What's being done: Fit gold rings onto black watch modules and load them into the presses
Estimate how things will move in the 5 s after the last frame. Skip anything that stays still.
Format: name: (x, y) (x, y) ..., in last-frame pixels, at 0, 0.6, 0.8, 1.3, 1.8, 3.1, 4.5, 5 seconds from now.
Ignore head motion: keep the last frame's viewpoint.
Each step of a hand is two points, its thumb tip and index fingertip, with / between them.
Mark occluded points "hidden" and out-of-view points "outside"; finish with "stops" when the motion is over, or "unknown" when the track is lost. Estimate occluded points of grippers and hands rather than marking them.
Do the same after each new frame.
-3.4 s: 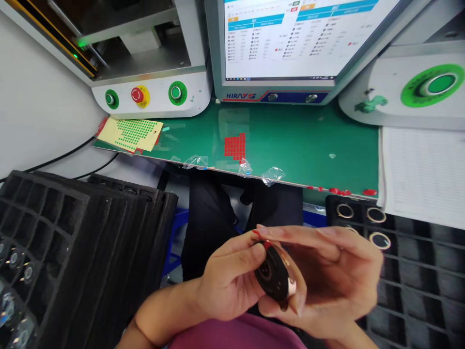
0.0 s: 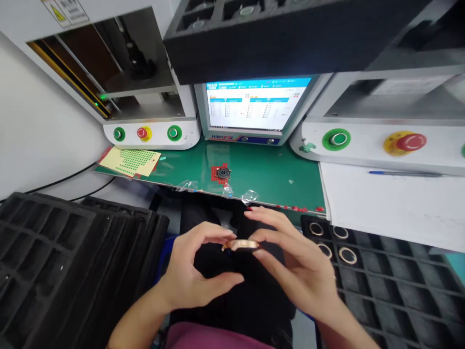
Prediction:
black watch module with gold ring: (242, 245) (220, 241) (211, 233) (207, 231) (209, 238) (213, 225) (214, 228) (230, 222)
left hand: (242, 269)/(237, 239) (223, 234)/(247, 252) (219, 224)/(234, 248) (240, 250)/(237, 246) (233, 256)/(238, 252) (221, 231)/(248, 243) (217, 209)/(242, 223) (238, 234)/(241, 237)
right hand: (251, 249)/(244, 247) (236, 244)/(232, 232) (248, 243)/(259, 234) (243, 246)/(259, 236) (235, 242)/(247, 228) (223, 251)/(228, 265) (230, 241)/(224, 229) (232, 234)/(233, 233)

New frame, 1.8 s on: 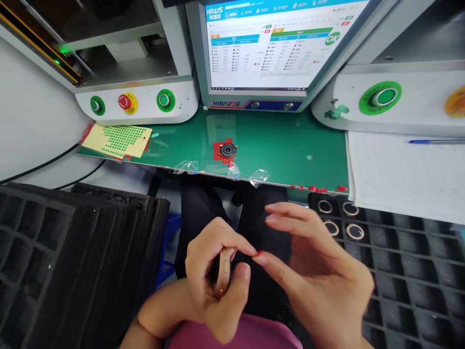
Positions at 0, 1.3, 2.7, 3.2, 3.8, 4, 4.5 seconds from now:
black watch module with gold ring: (223, 271) (231, 248) (230, 247) (260, 239) (266, 249) (270, 257) (273, 257)
left hand: (250, 264)/(259, 261) (234, 235)/(270, 247) (225, 201)/(258, 216) (256, 236)/(257, 234) (261, 238)/(274, 243) (261, 245)/(282, 245) (261, 247)/(281, 227)
right hand: (251, 243)/(270, 228) (236, 259)/(244, 277) (243, 240)/(235, 227) (247, 232)/(248, 232) (261, 233)/(247, 224) (257, 232)/(251, 229) (256, 232)/(249, 233)

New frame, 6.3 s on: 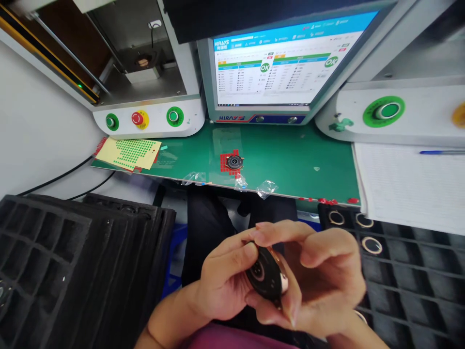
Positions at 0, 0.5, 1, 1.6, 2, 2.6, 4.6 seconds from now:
black watch module with gold ring: (235, 162) (235, 162) (235, 162) (235, 159) (234, 160) (249, 138) (251, 154)
black watch module with gold ring: (267, 271) (259, 257) (254, 248) (309, 179) (300, 169) (281, 153) (281, 152)
black watch module with gold ring: (143, 62) (143, 62) (143, 62) (143, 62) (143, 62) (143, 62) (143, 121)

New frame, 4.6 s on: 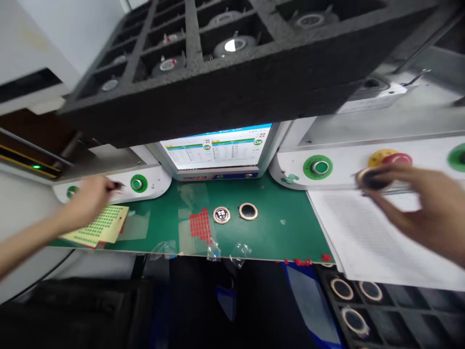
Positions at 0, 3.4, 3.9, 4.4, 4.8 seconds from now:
black watch module with gold ring: (115, 186) (172, 215) (179, 207) (174, 187) (280, 256)

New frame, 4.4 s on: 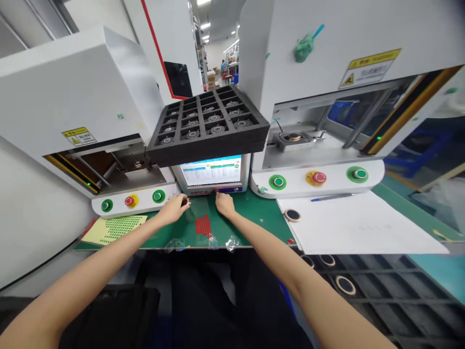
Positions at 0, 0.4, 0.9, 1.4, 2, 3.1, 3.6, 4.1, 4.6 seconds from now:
black watch module with gold ring: (185, 203) (259, 234) (261, 314) (252, 317) (247, 311) (229, 220) (232, 225) stops
black watch module with gold ring: (292, 214) (292, 214) (292, 214) (292, 214) (292, 214) (287, 214) (256, 282) (251, 293) (253, 308)
left hand: (196, 206)/(195, 205) (252, 238)/(260, 243) (251, 307)/(254, 304) (243, 303)/(250, 288) (237, 294)/(242, 279) (233, 223)/(232, 223) (252, 271)/(254, 272) (250, 292)/(248, 285) (253, 307)/(249, 298)
right hand: (209, 197)/(213, 194) (262, 226)/(259, 231) (274, 318)/(281, 313) (263, 306)/(268, 304) (253, 293)/(257, 282) (278, 213)/(292, 203) (259, 295)/(265, 247) (263, 291)/(269, 271) (268, 302)/(255, 277)

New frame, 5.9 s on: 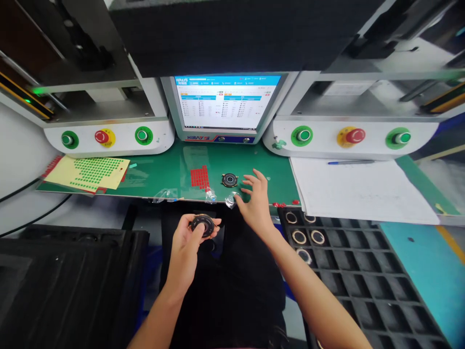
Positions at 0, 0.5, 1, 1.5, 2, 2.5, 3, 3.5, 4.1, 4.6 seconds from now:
black watch module with gold ring: (230, 179) (230, 179) (230, 179) (230, 179) (230, 179) (230, 179) (230, 179) (230, 179) (229, 196) (219, 233)
black watch module with gold ring: (203, 226) (209, 230) (223, 234) (227, 239) (230, 238) (275, 243) (344, 254) (338, 255) (324, 251) (324, 251)
clear protective film: (232, 200) (239, 207) (228, 251) (228, 242) (231, 240) hidden hidden hidden hidden hidden
left hand: (207, 219)/(206, 223) (216, 223)/(211, 227) (219, 227)/(231, 228) (218, 229)/(236, 230) (221, 228)/(235, 230) (265, 242)/(268, 237) (269, 238)/(265, 239) (256, 198)/(257, 198) (246, 199)/(241, 189) (227, 230)/(227, 229)
right hand: (239, 194)/(243, 179) (250, 200)/(263, 179) (245, 236)/(259, 211) (243, 232)/(257, 209) (242, 231)/(257, 209) (276, 247)/(284, 214) (334, 252)/(336, 243) (335, 261)/(335, 254) (301, 234)/(324, 234) (244, 221)/(254, 211)

